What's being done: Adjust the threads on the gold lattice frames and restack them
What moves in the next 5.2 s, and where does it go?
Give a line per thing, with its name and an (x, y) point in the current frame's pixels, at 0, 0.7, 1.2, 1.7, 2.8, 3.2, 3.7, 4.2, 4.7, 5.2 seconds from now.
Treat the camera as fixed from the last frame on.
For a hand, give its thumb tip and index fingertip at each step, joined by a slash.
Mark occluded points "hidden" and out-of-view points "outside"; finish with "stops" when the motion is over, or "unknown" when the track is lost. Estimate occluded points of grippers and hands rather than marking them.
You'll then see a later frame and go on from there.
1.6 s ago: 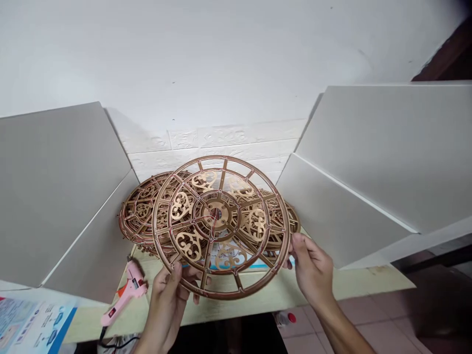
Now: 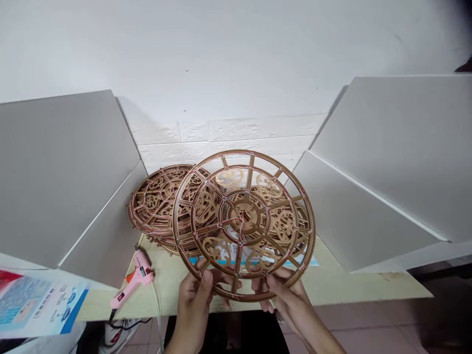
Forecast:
round gold lattice frame with smooth rim: (244, 218) (247, 237) (239, 240) (228, 242) (229, 283) (229, 268) (220, 241) (222, 239) (230, 227) (252, 221)
left hand: (210, 268)/(218, 268) (196, 257)/(197, 252) (192, 259)/(190, 257) (189, 260)/(187, 263) (182, 281)/(175, 284) (187, 268)/(181, 269) (185, 257)/(176, 259) (186, 256)/(179, 253) (195, 259)/(191, 249) (163, 260)/(172, 282)
right hand: (266, 274)/(254, 278) (273, 292)/(263, 310) (264, 298)/(254, 312) (261, 300)/(246, 301) (258, 216)/(250, 223) (277, 225)/(263, 227) (283, 243)/(273, 257) (289, 251)/(280, 262) (296, 252)/(288, 259) (317, 253)/(311, 257)

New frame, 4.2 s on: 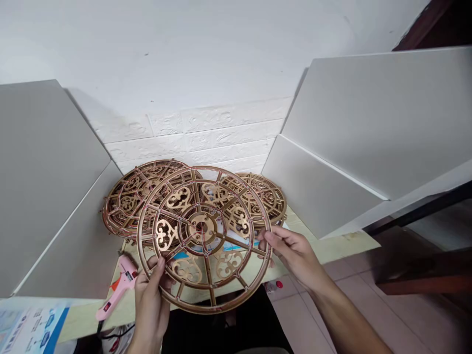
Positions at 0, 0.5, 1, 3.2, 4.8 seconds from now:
round gold lattice frame with smooth rim: (203, 232) (210, 219) (231, 210) (143, 187) (148, 192)
left hand: (166, 257)/(161, 254) (176, 258)/(173, 247) (140, 265)/(153, 286) (127, 237)/(128, 236) (144, 240)/(156, 250)
right hand: (264, 234)/(258, 244) (270, 232)/(265, 240) (288, 230)/(284, 235) (286, 208)/(288, 224) (275, 207)/(284, 220)

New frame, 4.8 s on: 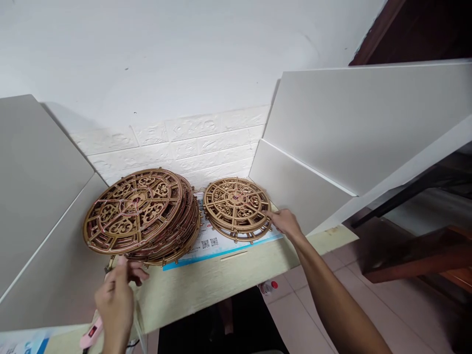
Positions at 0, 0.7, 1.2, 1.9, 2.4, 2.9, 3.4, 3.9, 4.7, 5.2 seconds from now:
round gold lattice frame with rim tabs: (237, 201) (239, 196) (248, 179) (241, 237) (230, 226) (240, 229) (243, 226) (244, 222) (240, 221) (242, 230)
left hand: (130, 256)/(143, 265) (210, 262)/(213, 283) (205, 267)/(210, 287) (167, 238)/(197, 221) (204, 268)/(193, 229) (209, 279)/(204, 246) (202, 261)/(203, 250) (197, 254)/(198, 243) (198, 266)/(187, 241) (199, 270)/(187, 246)
right hand: (262, 210)/(272, 222) (266, 197)/(264, 203) (285, 195)/(284, 194) (293, 245)/(290, 242) (312, 272)/(298, 241) (299, 231)/(287, 226) (306, 230)/(297, 233) (310, 229)/(295, 227) (271, 237)/(275, 228) (282, 224)/(278, 210)

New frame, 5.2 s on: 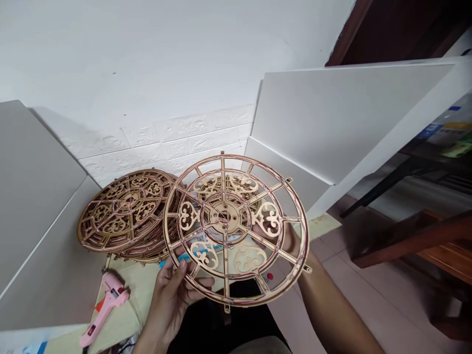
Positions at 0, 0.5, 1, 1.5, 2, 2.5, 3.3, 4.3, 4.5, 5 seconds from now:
round gold lattice frame with rim tabs: (227, 219) (226, 217) (216, 211) (215, 212) (212, 213) (209, 209) (215, 218) (232, 227) (233, 229) (227, 223)
left hand: (191, 260)/(181, 241) (190, 262)/(179, 239) (187, 260)/(175, 238) (185, 263)/(174, 240) (183, 262)/(174, 241) (181, 257)/(172, 237) (188, 262)/(180, 243) (198, 272)/(192, 251) (200, 273)/(196, 256) (197, 274)/(196, 257)
right hand: (265, 213)/(263, 202) (273, 200)/(272, 214) (291, 215)/(292, 218) (236, 248)/(227, 250) (228, 248)/(224, 255) (248, 278)/(248, 282) (233, 262)/(235, 273) (224, 244)/(218, 241) (197, 225)/(194, 229) (166, 218)/(180, 231)

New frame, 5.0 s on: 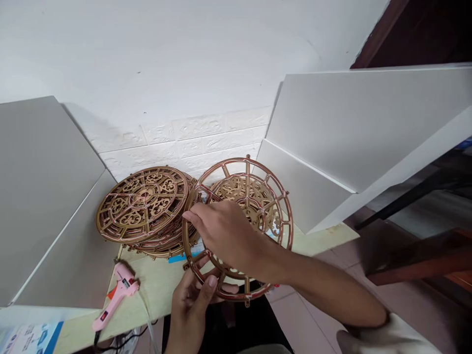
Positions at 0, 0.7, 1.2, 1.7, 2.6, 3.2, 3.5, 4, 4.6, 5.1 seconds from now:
round gold lattice frame with rim tabs: (243, 222) (237, 218) (234, 216) (216, 212) (220, 218) (221, 221) (216, 217) (216, 212) (211, 211) (211, 209)
left hand: (212, 270)/(209, 254) (207, 265)/(204, 248) (206, 261)/(202, 245) (184, 263)/(176, 244) (187, 266)/(179, 246) (186, 268)/(180, 246) (185, 265)/(178, 244) (185, 262)/(180, 245) (186, 258)/(175, 239) (185, 257)/(173, 239)
right hand: (185, 212)/(197, 226) (199, 195)/(201, 202) (183, 196)/(191, 212) (293, 155)/(299, 163) (238, 221)/(233, 223) (240, 224)/(248, 236) (277, 194)/(290, 212) (275, 213)/(276, 223) (285, 211)/(273, 231) (264, 248)/(269, 270)

